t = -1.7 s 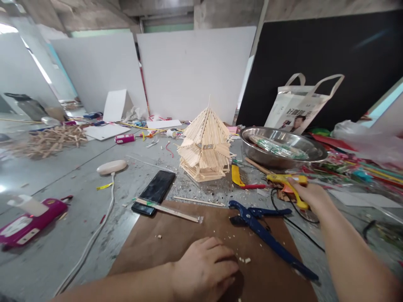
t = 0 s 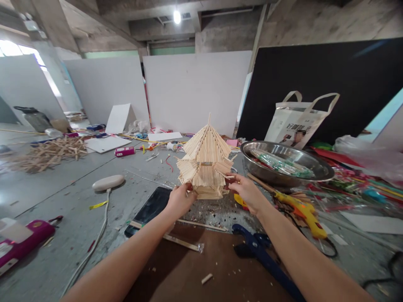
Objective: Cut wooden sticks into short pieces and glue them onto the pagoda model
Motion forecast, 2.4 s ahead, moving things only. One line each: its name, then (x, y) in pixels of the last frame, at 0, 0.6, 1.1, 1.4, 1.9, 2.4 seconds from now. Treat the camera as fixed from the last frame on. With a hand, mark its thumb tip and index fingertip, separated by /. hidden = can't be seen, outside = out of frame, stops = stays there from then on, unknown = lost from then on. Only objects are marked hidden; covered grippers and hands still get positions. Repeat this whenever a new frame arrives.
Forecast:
left hand: (194, 194)/(194, 190) (182, 191)/(187, 190) (175, 160)/(174, 155) (182, 157)/(182, 156) stops
right hand: (229, 186)/(224, 176) (223, 191)/(215, 183) (218, 200)/(214, 186) stops

